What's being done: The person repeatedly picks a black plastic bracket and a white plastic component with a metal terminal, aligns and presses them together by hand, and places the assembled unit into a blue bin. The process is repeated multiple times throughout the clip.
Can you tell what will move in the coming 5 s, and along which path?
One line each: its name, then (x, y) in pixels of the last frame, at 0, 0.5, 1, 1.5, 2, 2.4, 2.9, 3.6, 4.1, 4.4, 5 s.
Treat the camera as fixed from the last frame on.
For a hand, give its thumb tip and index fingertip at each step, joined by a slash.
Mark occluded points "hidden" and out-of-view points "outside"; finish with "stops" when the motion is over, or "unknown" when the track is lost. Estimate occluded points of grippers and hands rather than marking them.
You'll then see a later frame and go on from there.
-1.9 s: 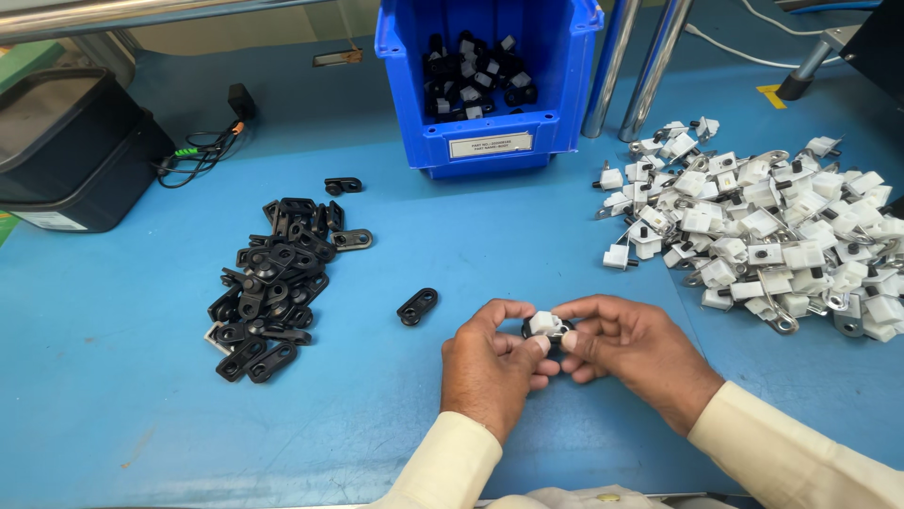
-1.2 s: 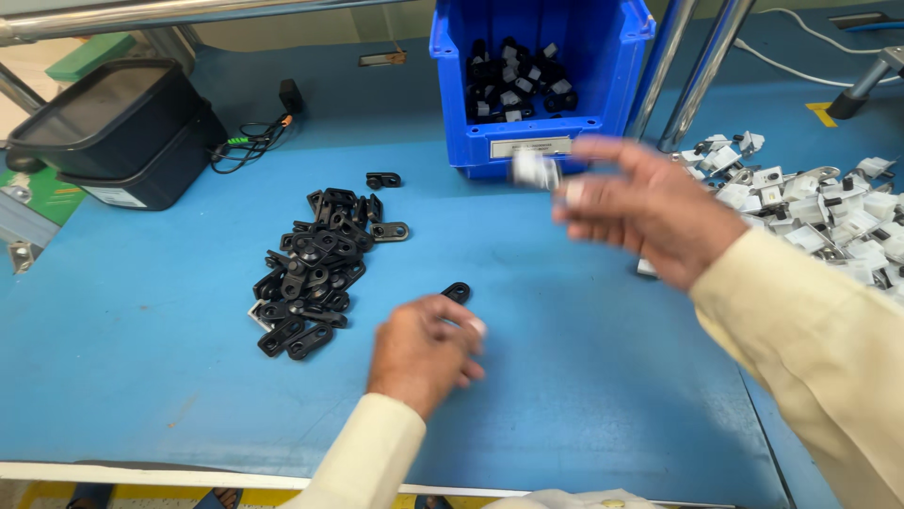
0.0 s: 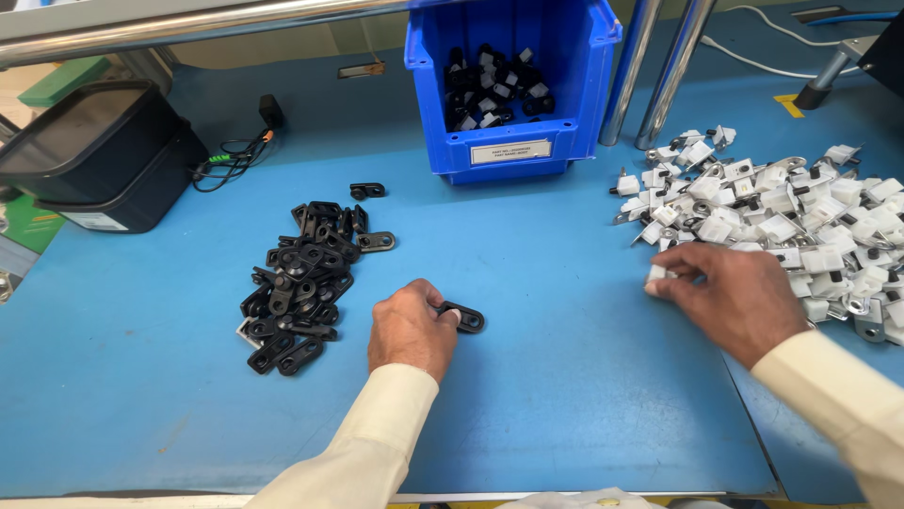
black plastic bracket: (459, 317) (526, 327) (574, 349) (572, 350) (554, 349) (552, 335) (569, 340) (558, 352) (556, 350) (560, 350) (547, 335)
white component with metal terminal: (657, 279) (590, 310) (579, 327) (573, 325) (563, 344) (557, 336) (553, 325) (547, 326) (547, 325) (544, 324) (539, 320)
left hand: (451, 318)/(437, 310) (514, 322)/(501, 322) (560, 339)/(542, 344) (546, 341)/(547, 347) (536, 334)/(541, 347) (539, 343)/(534, 343) (575, 342)/(543, 366) (543, 340)/(537, 362) (550, 328)/(536, 354) (550, 335)/(545, 354) (554, 341)/(531, 332)
right hand: (645, 288)/(656, 267) (592, 317)/(594, 292) (580, 338)/(583, 310) (570, 338)/(573, 306) (566, 356)/(562, 333) (552, 351)/(547, 316) (561, 327)/(547, 310) (547, 330)/(545, 314) (544, 328)/(550, 332) (547, 320)/(547, 330) (552, 321)/(561, 345)

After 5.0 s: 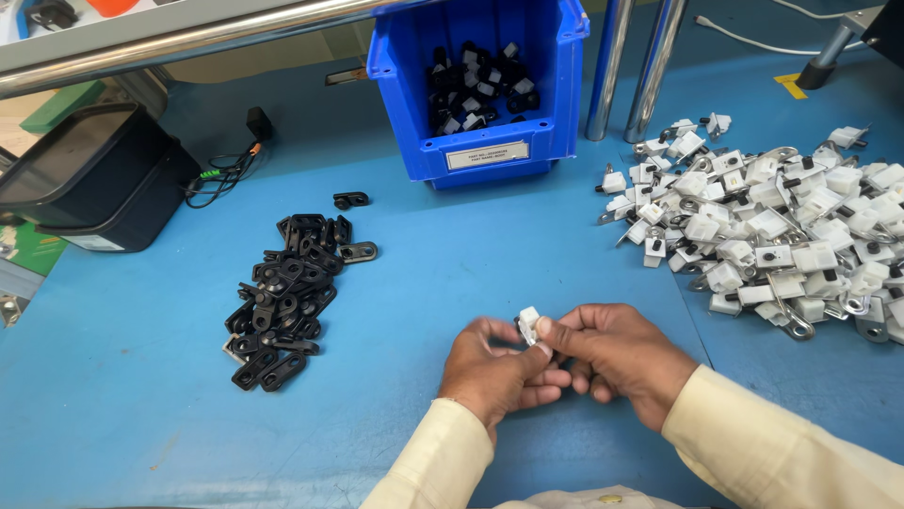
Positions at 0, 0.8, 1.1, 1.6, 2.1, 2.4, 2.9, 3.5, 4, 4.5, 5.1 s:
black plastic bracket: (534, 341) (539, 349) (527, 343) (528, 335) (521, 333) (518, 326) (537, 353) (541, 376) (543, 375) (531, 361) (536, 348)
white component with metal terminal: (530, 324) (531, 341) (517, 336) (520, 332) (524, 329) (528, 323) (543, 347) (542, 360) (543, 360) (541, 361) (525, 336)
left hand: (545, 344)/(523, 335) (540, 358)/(529, 336) (527, 346)/(512, 329) (533, 343)/(514, 325) (536, 338)/(515, 325) (543, 333)/(532, 352) (549, 353)/(536, 374) (530, 355)/(538, 383) (547, 359)/(542, 385) (553, 369)/(538, 381) (536, 353)/(527, 316)
right hand: (544, 323)/(555, 347) (559, 338)/(553, 343) (559, 338)/(550, 356) (557, 323)/(547, 349) (545, 329)/(543, 348) (551, 333)/(545, 347) (545, 326)/(541, 334) (539, 340)/(541, 350) (543, 339)/(542, 350) (532, 340)/(537, 347) (542, 331)/(548, 350)

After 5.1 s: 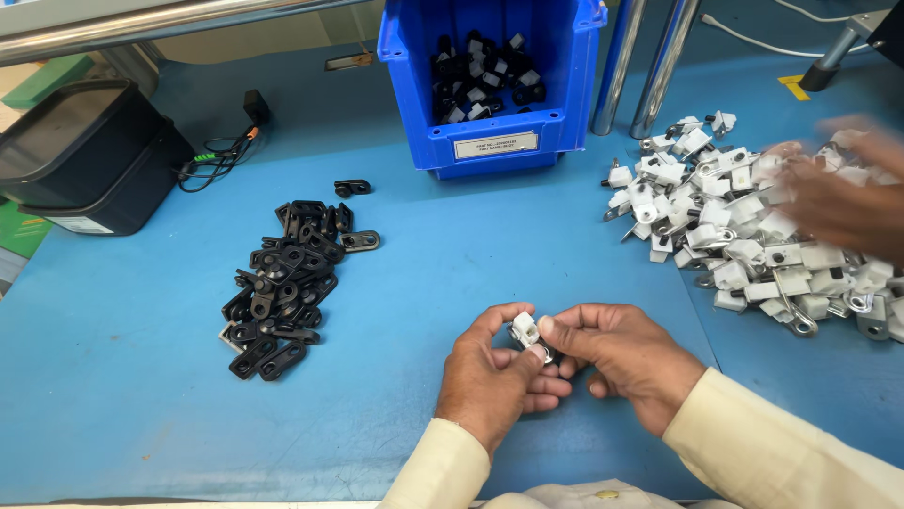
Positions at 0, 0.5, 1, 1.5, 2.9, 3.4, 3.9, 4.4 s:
black plastic bracket: (537, 342) (532, 337) (521, 331) (544, 323) (540, 320) (538, 313) (539, 325) (546, 337)
white component with metal terminal: (525, 329) (532, 334) (524, 325) (545, 329) (535, 328) (544, 316) (543, 327) (550, 340)
left hand: (537, 347)/(528, 310) (541, 354)/(529, 314) (542, 334)/(523, 323) (534, 327)/(542, 338) (552, 319)/(540, 330) (546, 312)/(538, 325) (553, 319)/(540, 336) (559, 337)/(543, 350)
right hand: (543, 325)/(548, 344) (548, 328)/(545, 340) (550, 329)/(544, 340) (566, 295)/(557, 311) (569, 301)/(552, 326) (568, 312)/(555, 318) (563, 302)/(556, 324) (574, 295)/(561, 324)

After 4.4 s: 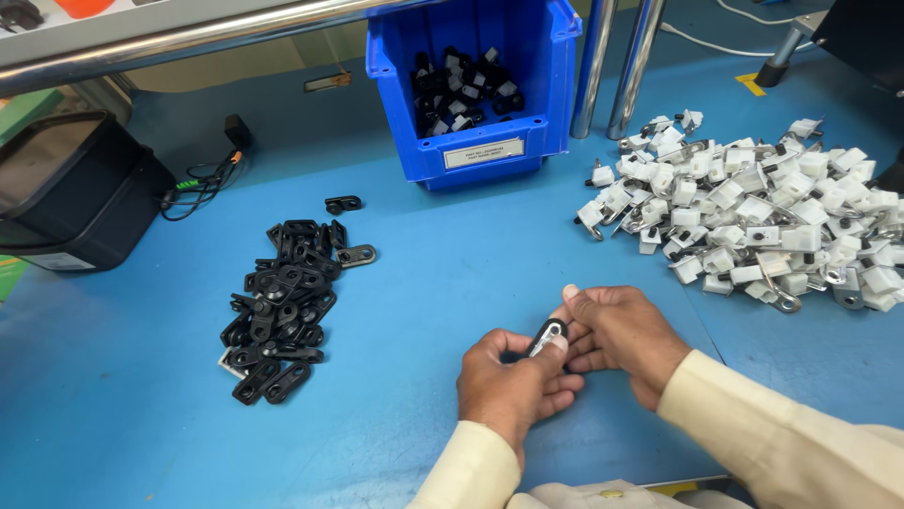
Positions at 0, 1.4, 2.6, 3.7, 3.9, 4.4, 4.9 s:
white component with metal terminal: (549, 339) (541, 323) (544, 331) hidden hidden hidden hidden
black plastic bracket: (356, 256) (356, 256) (356, 256) (359, 255) (365, 253) (497, 332) (485, 341)
white component with metal terminal: (590, 215) (590, 215) (590, 215) (584, 220) (563, 244) (558, 279) (562, 294)
left hand: (558, 335)/(544, 350) (549, 350)/(528, 316) (539, 333)/(528, 340) (366, 270)/(360, 245) (366, 263)/(362, 244) (506, 340)/(501, 320) (500, 353)/(481, 319)
right hand: (568, 293)/(558, 323) (564, 328)/(554, 316) (553, 330)/(545, 318) (599, 246)/(591, 211) (579, 275)/(574, 254) (558, 274)/(559, 263) (550, 327)/(543, 286)

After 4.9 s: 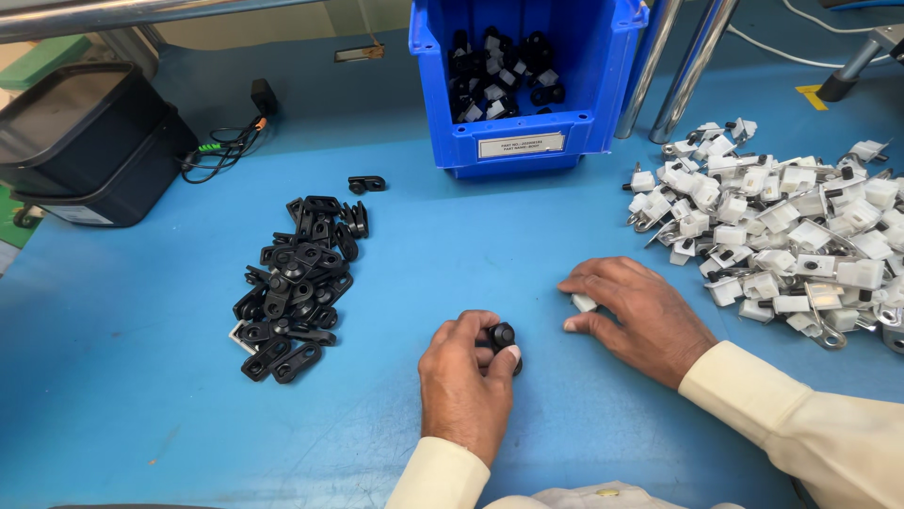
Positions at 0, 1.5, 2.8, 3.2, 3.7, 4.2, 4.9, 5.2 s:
black plastic bracket: (501, 342) (563, 343) (562, 348) (558, 347) (557, 336) (555, 344) (556, 336) (552, 334)
white component with metal terminal: (583, 300) (588, 316) (564, 328) (556, 331) (557, 318) stops
left hand: (512, 353)/(496, 316) (552, 328)/(533, 327) (538, 328)/(541, 343) (539, 320)/(539, 340) (574, 338)/(540, 354) (544, 328)/(545, 349) (560, 338)/(553, 354) (555, 333)/(547, 346)
right hand: (566, 331)/(564, 288) (587, 327)/(589, 306) (564, 339)/(562, 308) (557, 342)/(551, 311) (565, 321)/(554, 301) (558, 321)/(550, 299) (550, 313)/(558, 317) (550, 310)/(562, 315)

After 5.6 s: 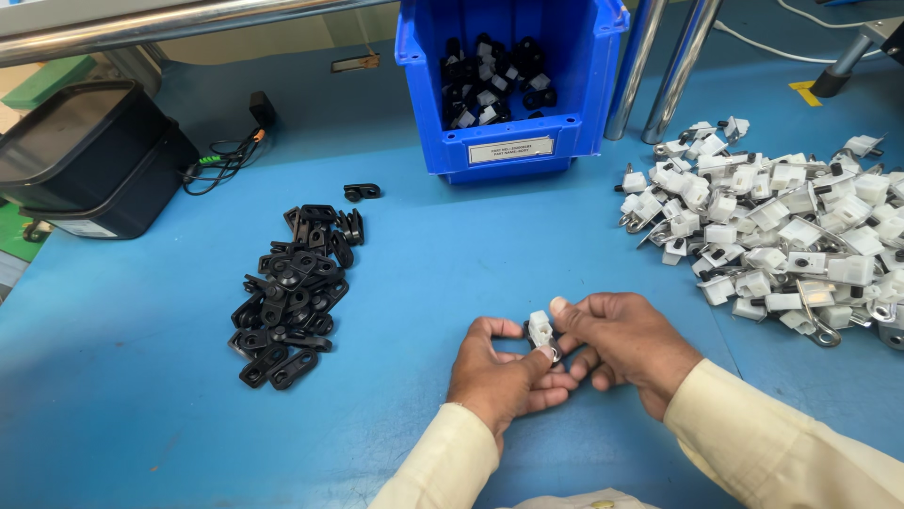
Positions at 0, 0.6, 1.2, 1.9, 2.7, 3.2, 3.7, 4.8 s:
black plastic bracket: (540, 341) (544, 344) (544, 352) (545, 349) (528, 348) (524, 346) (510, 340) (441, 313)
white component with metal terminal: (541, 331) (539, 342) (540, 351) (539, 340) (528, 344) (524, 343) (512, 331) (451, 305)
left hand: (547, 350)/(522, 335) (546, 360)/(535, 329) (545, 369)/(533, 331) (544, 361)/(534, 320) (535, 361)/(521, 326) (534, 353)/(518, 324) (519, 349)/(506, 322) (458, 328)/(429, 316)
right hand: (555, 304)/(565, 334) (548, 328)/(555, 347) (551, 331)/(554, 356) (552, 333)/(558, 355) (543, 340)/(545, 364) (538, 327)/(542, 363) (526, 324)/(531, 353) (459, 313)/(456, 302)

